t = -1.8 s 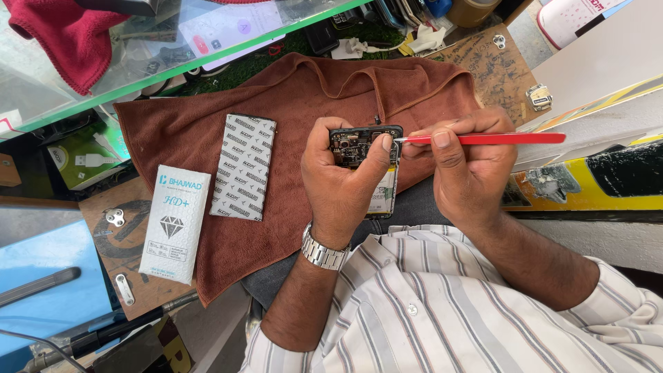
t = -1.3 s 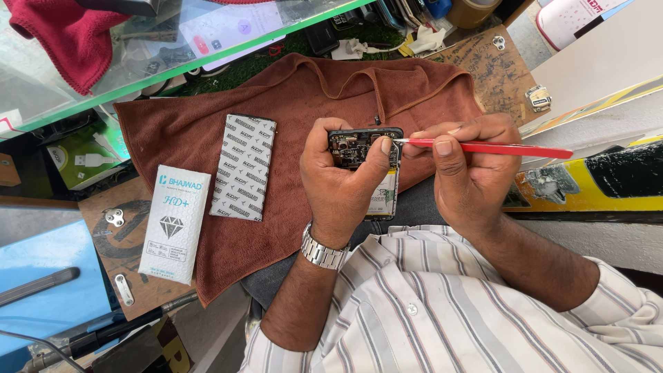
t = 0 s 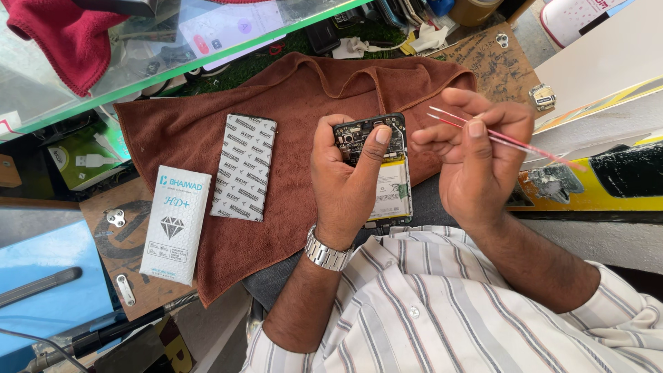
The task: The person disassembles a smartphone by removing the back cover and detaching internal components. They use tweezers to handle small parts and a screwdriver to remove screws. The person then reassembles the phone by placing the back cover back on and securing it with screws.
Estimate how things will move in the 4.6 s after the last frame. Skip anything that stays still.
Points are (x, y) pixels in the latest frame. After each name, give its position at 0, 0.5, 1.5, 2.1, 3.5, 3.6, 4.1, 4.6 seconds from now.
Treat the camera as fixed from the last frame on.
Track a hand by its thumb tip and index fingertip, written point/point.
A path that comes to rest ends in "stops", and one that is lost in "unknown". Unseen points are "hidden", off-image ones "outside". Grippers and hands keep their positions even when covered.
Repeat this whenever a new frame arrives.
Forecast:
opened smartphone with yellow-edged battery: (376, 171) (368, 172) (307, 148) (316, 153) (344, 161) stops
red tweezers: (502, 139) (460, 152) (380, 165) stops
small black camera module: (375, 122) (375, 122) (375, 122) (367, 123) (348, 126) (346, 128) (346, 127) hidden
left hand: (384, 132)/(363, 131) (379, 134)/(358, 135) (301, 129)/(288, 116) (314, 133)/(304, 118) (348, 143)/(341, 127) (349, 144)/(342, 127) (350, 144)/(342, 129) (352, 146)/(346, 132)
right hand: (476, 127)/(484, 120) (407, 140)/(400, 134) (381, 138)/(379, 128) (384, 126)/(367, 113) (358, 127)/(360, 120) (356, 129)/(359, 124) (361, 129)/(358, 124) (359, 118)/(361, 112)

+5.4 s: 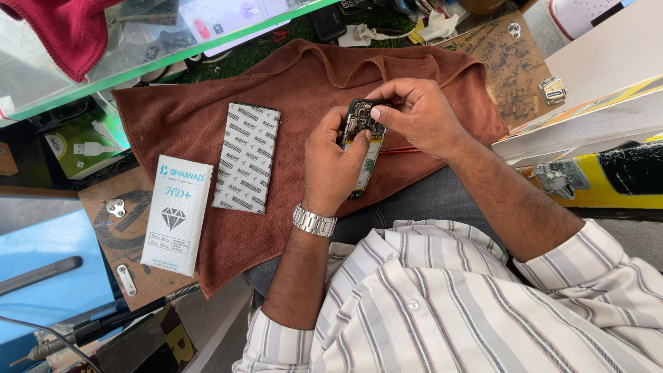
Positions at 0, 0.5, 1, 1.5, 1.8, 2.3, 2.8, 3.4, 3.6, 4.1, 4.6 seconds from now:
opened smartphone with yellow-edged battery: (363, 147) (363, 147) (363, 147) (364, 149) (326, 141) (307, 139) (312, 138) (315, 137) (315, 135) (320, 140) (341, 149)
red tweezers: (406, 150) (406, 150) (406, 150) (406, 150) (406, 150) (406, 150) (406, 150) (406, 150) (406, 150) (388, 152) (426, 127)
left hand: (369, 133)/(363, 118) (369, 134)/(363, 115) (370, 134)/(364, 115) (373, 136)/(367, 116) (329, 119)/(320, 102) (289, 110)/(297, 98) (299, 121)/(304, 94) (306, 125)/(308, 93) (316, 126)/(302, 89) (340, 160)/(302, 99) (352, 175)/(381, 142)
right hand: (376, 112)/(369, 101) (377, 112)/(369, 105) (380, 105)/(370, 107) (378, 105)/(373, 110) (392, 90)/(378, 88) (371, 137)/(366, 129) (376, 127)/(372, 125) (378, 126)/(375, 120) (381, 126)/(378, 118) (385, 156)/(382, 148) (418, 133)/(416, 127)

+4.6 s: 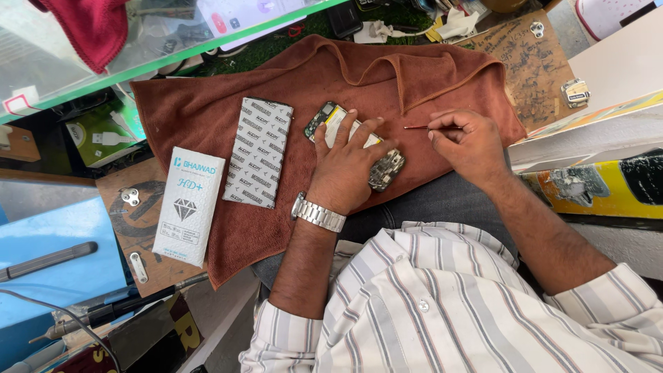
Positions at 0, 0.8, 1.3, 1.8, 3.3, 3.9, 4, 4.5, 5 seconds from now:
opened smartphone with yellow-edged battery: (354, 146) (358, 144) (357, 144) (358, 144) (356, 146) (349, 135) (344, 133) (341, 126) (341, 133)
left hand: (364, 173)/(395, 140) (365, 167)/(374, 130) (377, 160)/(374, 129) (381, 165)/(374, 129) (363, 181)/(373, 129) (360, 165)/(345, 106) (371, 147)/(333, 99) (362, 117)/(338, 114) (361, 125)/(334, 116)
right hand: (433, 133)/(431, 126) (392, 160)/(384, 151) (392, 161)/(385, 153) (393, 161)/(388, 155) (411, 142)/(408, 135) (419, 137)/(413, 133) (418, 137)/(412, 132) (411, 140)/(405, 137) (457, 148)/(447, 133)

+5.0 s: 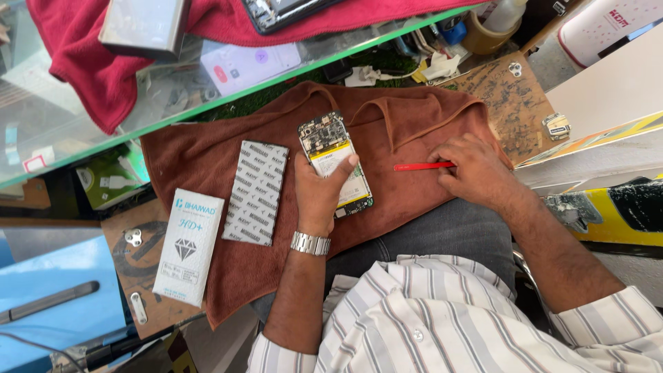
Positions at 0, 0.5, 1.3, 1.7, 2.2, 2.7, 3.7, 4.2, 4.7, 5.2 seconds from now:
opened smartphone with yellow-edged battery: (336, 165) (339, 171) (347, 171) (347, 170) (346, 172) (348, 171) (347, 170) (346, 171) (353, 183) (353, 183)
opened smartphone with black battery: (290, 8) (290, 8) (290, 8) outside outside outside outside outside hidden hidden
left hand: (353, 158)/(328, 150) (355, 176)/(324, 151) (356, 168)/(326, 148) (356, 168)/(328, 148) (356, 169)/(326, 148) (356, 169)/(327, 148) (355, 169)/(328, 148) (354, 170)/(325, 149) (342, 175)/(309, 156) (301, 175)/(244, 137)
right hand: (444, 175)/(434, 162) (425, 143)/(423, 129) outside (351, 16)/outside outside outside unknown

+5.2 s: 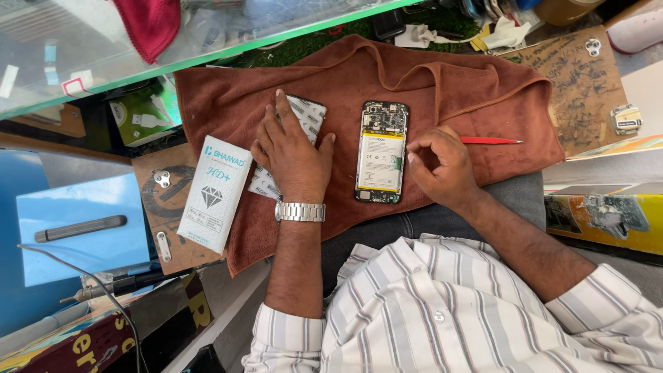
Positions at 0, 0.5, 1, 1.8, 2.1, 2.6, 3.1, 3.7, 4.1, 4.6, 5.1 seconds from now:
white sleeve with repeated black logos: (287, 148) (350, 162) (360, 153) (394, 129) (393, 136) (374, 134) (367, 138) (392, 140) (372, 147) (355, 239) (317, 212)
black phone midframe: hidden hidden hidden hidden hidden (442, 126) (437, 130) (489, 132) (494, 129) (387, 127) (317, 136)
grey phone back cover: hidden hidden hidden hidden hidden hidden (452, 127) (499, 131) (501, 129) (394, 127) (317, 138)
left hand: (331, 139)/(278, 91) (387, 175)/(389, 108) (382, 182)/(377, 114) (338, 125)/(342, 129) (337, 130)/(338, 138) (324, 130)/(321, 133) (315, 132)/(311, 133) (399, 165)/(385, 101) (396, 173)/(399, 109) (384, 248)/(335, 203) (344, 224)/(313, 165)
right hand: (412, 156)/(413, 151) (405, 136)/(397, 128) (413, 136)/(405, 135) (452, 122)/(444, 123) (449, 126)/(443, 128) (448, 124)/(443, 127) (478, 126)/(475, 126) (542, 130)/(537, 127) (544, 126)/(540, 124) (433, 103)/(428, 99) (340, 102)/(337, 94)

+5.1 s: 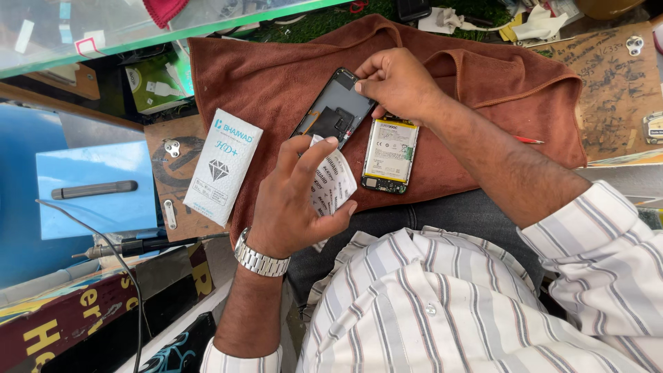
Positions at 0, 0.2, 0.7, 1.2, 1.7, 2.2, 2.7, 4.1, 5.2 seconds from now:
opened smartphone with yellow-edged battery: (393, 143) (393, 143) (393, 143) (399, 134) (410, 132) stops
white sleeve with repeated black logos: (326, 189) (318, 190) (436, 86) (476, 21) stops
black phone midframe: (334, 114) (335, 112) (335, 112) (339, 111) (325, 109) (322, 101) (314, 94) (282, 76) (304, 101)
left hand: (352, 205)/(327, 141) (351, 187)/(308, 142) (349, 119)/(319, 78) (341, 157)/(326, 131) (328, 143)/(311, 117) (319, 134)/(309, 117) (302, 127)/(291, 103) (289, 117)/(276, 99) (323, 145)/(277, 97)
right hand: (361, 83)/(359, 76) (371, 93)/(372, 67) (451, 104)/(445, 92) (397, 160)/(400, 132) (389, 180)/(388, 158) (377, 166)/(358, 114) (370, 159)/(351, 105) (344, 160)/(345, 152) (460, 129)/(468, 123)

